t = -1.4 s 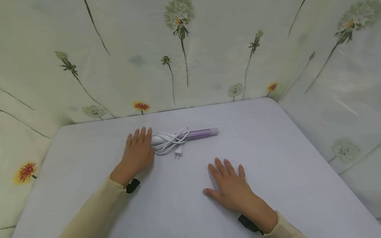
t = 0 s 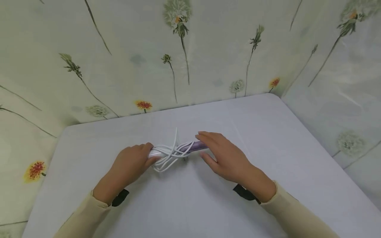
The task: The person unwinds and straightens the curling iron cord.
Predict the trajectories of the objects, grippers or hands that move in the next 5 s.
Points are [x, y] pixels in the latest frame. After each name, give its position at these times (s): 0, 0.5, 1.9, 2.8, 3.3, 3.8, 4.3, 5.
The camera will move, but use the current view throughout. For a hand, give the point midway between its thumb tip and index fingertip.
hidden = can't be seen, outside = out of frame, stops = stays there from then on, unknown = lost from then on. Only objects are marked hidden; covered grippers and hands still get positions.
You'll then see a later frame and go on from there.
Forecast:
white and purple curling iron with cord: [176, 150] [178, 152] [187, 155] [172, 146] [177, 151] [182, 167] [169, 158] [169, 153]
left hand: [163, 155] [161, 158] [167, 158] [157, 159] [159, 162] [164, 171] [156, 167] [151, 157]
right hand: [205, 146] [190, 154] [216, 139] [251, 152] [241, 142] [209, 137] [240, 138] [229, 153]

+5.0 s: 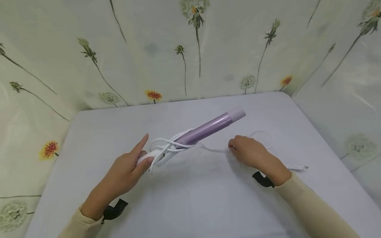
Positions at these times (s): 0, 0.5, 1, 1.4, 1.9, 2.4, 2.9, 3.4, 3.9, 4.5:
white and purple curling iron with cord: [177, 144] [180, 154] [161, 138] [155, 132] [184, 168] [185, 168] [180, 152] [172, 141] [170, 143] [173, 151]
left hand: [161, 147] [167, 161] [153, 150] [147, 148] [170, 172] [172, 171] [168, 159] [164, 152] [160, 154] [162, 158]
right hand: [237, 148] [283, 100] [338, 108] [248, 131] [173, 147] unknown

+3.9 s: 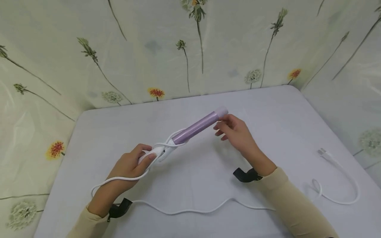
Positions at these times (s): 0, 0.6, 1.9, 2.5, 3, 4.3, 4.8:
white and purple curling iron with cord: [173, 141] [176, 149] [168, 164] [166, 163] [166, 163] [173, 148] [173, 122]
left hand: [163, 152] [166, 157] [150, 155] [136, 146] unknown
right hand: [223, 122] [236, 126] [233, 130] [231, 131] [230, 132] [231, 134] [199, 138]

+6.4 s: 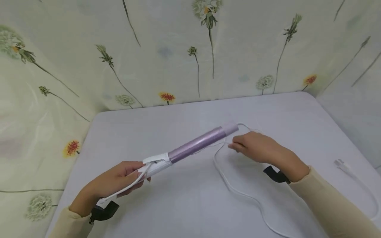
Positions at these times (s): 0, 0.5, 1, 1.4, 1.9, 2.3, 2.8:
white and purple curling iron with cord: [170, 157] [168, 154] [183, 173] [191, 179] [180, 162] [157, 130] [155, 129]
left hand: [156, 174] [157, 171] [167, 189] [173, 195] [165, 175] [153, 152] [152, 148]
right hand: [240, 147] [244, 129] [233, 132] [223, 131] [242, 115] [253, 153] [257, 167]

